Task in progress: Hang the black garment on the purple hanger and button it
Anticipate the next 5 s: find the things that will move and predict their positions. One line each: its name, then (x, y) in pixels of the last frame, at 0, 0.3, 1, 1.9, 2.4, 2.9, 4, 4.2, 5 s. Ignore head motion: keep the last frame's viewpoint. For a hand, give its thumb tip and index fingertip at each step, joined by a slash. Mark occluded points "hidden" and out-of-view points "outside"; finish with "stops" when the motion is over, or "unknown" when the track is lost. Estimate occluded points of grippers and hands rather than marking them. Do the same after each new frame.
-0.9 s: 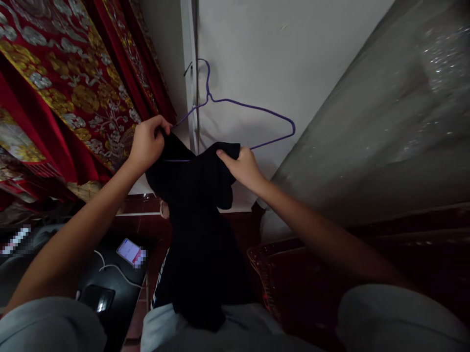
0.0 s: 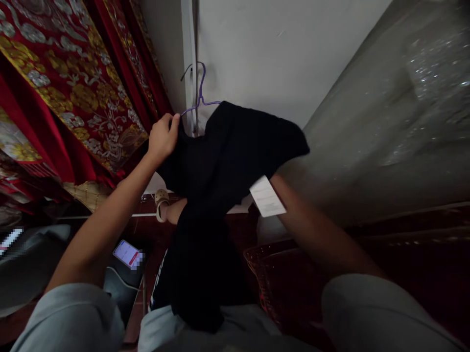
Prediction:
black garment: (207, 196) (210, 197) (180, 235) (197, 195) (199, 195) (201, 204) (202, 202) (202, 203) (198, 202)
purple wire hanger: (201, 105) (201, 107) (160, 144) (178, 87) (191, 89) (190, 112) stops
left hand: (175, 114)/(172, 127) (168, 127)/(169, 129) (173, 145)/(178, 142) (182, 175)/(186, 154) (189, 191)/(183, 194) (196, 218)/(178, 197) (200, 224)/(201, 224) (202, 224)/(202, 226) (195, 226)/(199, 227)

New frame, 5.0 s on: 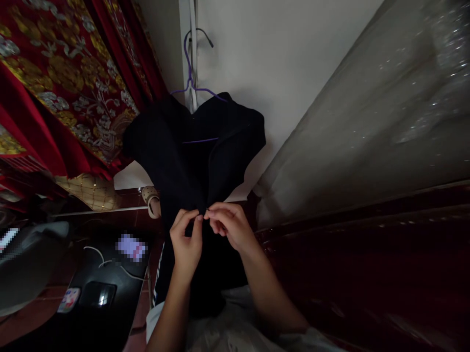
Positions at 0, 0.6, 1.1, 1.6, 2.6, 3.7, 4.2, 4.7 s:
black garment: (202, 191) (205, 187) (197, 192) (197, 201) (202, 215) (194, 210) (212, 190) (209, 187)
left hand: (200, 216)/(204, 216) (215, 209)/(215, 211) (209, 108)/(207, 117) (145, 158)/(148, 168) (186, 188)/(181, 191) (161, 130)/(168, 125) (163, 104)/(164, 111) (156, 119)/(151, 122)
right hand: (206, 213)/(205, 219) (204, 99)/(205, 107) (205, 111)/(211, 125) (209, 172)/(215, 178) unknown

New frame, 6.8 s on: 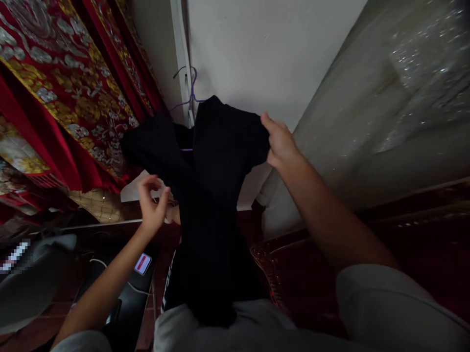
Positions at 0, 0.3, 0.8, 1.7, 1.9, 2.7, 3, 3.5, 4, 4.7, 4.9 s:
black garment: (209, 196) (208, 196) (207, 205) (194, 197) (193, 202) (207, 200) (201, 203) (209, 205) (205, 203) (204, 209) (205, 215)
purple wire hanger: (193, 101) (195, 99) (195, 112) stops
left hand: (171, 189)/(161, 175) (193, 192)/(191, 169) (201, 210)/(200, 204) (201, 218)/(178, 205) (203, 221)/(190, 211) (204, 131)/(200, 138) (177, 109)/(176, 117) (140, 173)/(142, 172) (157, 168)/(159, 165) (154, 156)/(151, 159) (154, 158)/(151, 160)
right hand: (260, 113)/(249, 124) (266, 110)/(255, 119) (254, 141)/(259, 131) (206, 212)/(204, 213) (203, 184)/(203, 189) (204, 127)/(203, 130) (201, 152)/(198, 155) (203, 184)/(203, 187) (206, 180)/(206, 183) (198, 198)/(201, 199) (195, 203)/(198, 204)

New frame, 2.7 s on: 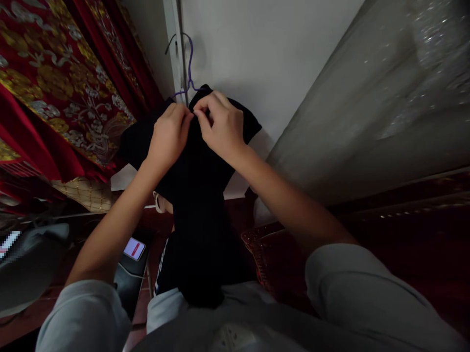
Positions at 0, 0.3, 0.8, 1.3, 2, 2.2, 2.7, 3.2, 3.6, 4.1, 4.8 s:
black garment: (198, 191) (192, 194) (201, 195) (197, 193) (196, 199) (197, 205) (182, 206) (190, 229) (192, 229) (184, 227) (193, 213)
left hand: (196, 114)/(191, 122) (165, 87)/(163, 97) (128, 162)/(131, 160) (147, 156)/(149, 153) (143, 143)/(140, 146) (143, 146)/(139, 147) (148, 169)/(140, 168) (185, 157)/(177, 167) (178, 153)/(181, 147) (175, 197)/(178, 201) (134, 175)/(141, 176)
right hand: (196, 109)/(195, 113) (193, 138)/(190, 142) (195, 173)/(195, 176) (198, 170)/(199, 172) (189, 188)/(193, 190) (185, 194)/(189, 194) (194, 180)/(197, 182) (172, 184)/(181, 151) (170, 160)/(173, 160) (189, 161)/(200, 159) (209, 134)/(213, 136)

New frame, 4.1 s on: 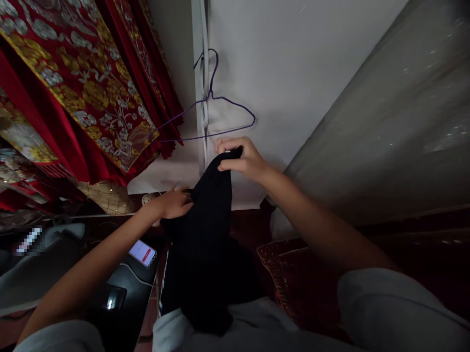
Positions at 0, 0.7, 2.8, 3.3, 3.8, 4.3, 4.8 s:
black garment: (201, 235) (209, 220) (220, 193) (223, 201) (223, 199) (208, 226) (211, 186)
purple wire hanger: (211, 100) (211, 100) (214, 96) (214, 99) (196, 86) (145, 171) (197, 59)
left hand: (192, 203)/(194, 207) (152, 179)/(158, 181) (176, 121)/(172, 133) (193, 112)/(190, 99) (180, 106)/(189, 106) (160, 181)/(159, 186) (179, 163)/(187, 136)
right hand: (212, 167)/(223, 165) (228, 141)/(232, 143) (309, 94)/(278, 121) (285, 135)/(273, 147) unknown

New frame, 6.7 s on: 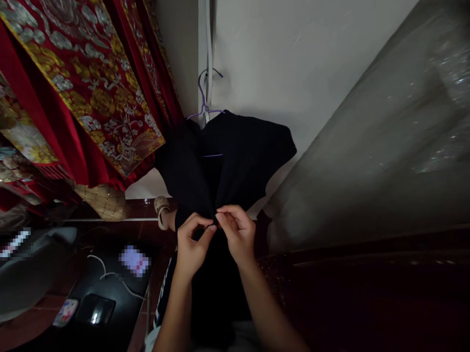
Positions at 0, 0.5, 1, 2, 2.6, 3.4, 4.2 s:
black garment: (213, 203) (213, 198) (212, 197) (212, 212) (211, 212) (213, 220) (212, 246)
left hand: (215, 225)/(215, 226) (239, 232)/(241, 235) (225, 230)/(235, 231) (215, 138)/(214, 147) (224, 134)/(218, 140) unknown
right hand: (217, 212)/(217, 212) (216, 115)/(215, 120) (228, 171)/(226, 172) (220, 136)/(212, 156) (222, 126)/(221, 146) (220, 198)/(227, 207) (241, 156)/(235, 163)

